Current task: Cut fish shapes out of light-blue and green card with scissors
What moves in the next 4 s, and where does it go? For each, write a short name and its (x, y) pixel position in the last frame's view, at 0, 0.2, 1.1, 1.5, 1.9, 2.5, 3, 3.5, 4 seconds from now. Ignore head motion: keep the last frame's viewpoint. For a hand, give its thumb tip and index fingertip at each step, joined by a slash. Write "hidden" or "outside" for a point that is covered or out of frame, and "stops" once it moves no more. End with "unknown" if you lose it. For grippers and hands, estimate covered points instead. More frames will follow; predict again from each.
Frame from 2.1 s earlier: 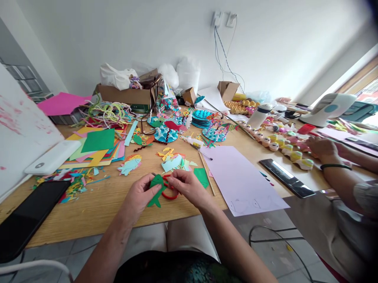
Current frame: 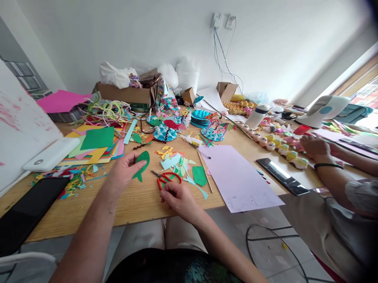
green card fish cutout: (142, 164) (133, 160) (133, 162) (133, 163) (133, 163) (133, 163) hidden hidden hidden
red-handled scissors: (165, 180) (165, 180) (165, 180) (165, 180) (165, 180) (165, 180) (165, 180) (162, 180) (191, 160)
small green card piece: (200, 175) (200, 175) (200, 175) (200, 175) (200, 173) (166, 157) (142, 157) (143, 153) (160, 159)
light-blue card scrap: (198, 187) (198, 187) (198, 187) (198, 187) (198, 187) (198, 187) (188, 166) (194, 172) hidden
thin green card offcut: (180, 167) (180, 167) (180, 167) (180, 167) (180, 167) (180, 167) (180, 167) (177, 171) (173, 176)
left hand: (151, 164)/(146, 162) (137, 157)/(133, 153) (152, 155)/(150, 158) (176, 172)/(172, 178) (171, 170)/(167, 174) (169, 159)/(167, 154) (147, 158)/(143, 154) (149, 156)/(145, 149) (161, 158)/(159, 155)
right hand: (161, 193)/(164, 201) (162, 198)/(166, 204) (212, 177)/(210, 173) (202, 178)/(198, 168) (203, 172)/(201, 166) (182, 172)/(184, 165) (192, 172)/(188, 173) (165, 185)/(166, 180) (181, 167)/(186, 167)

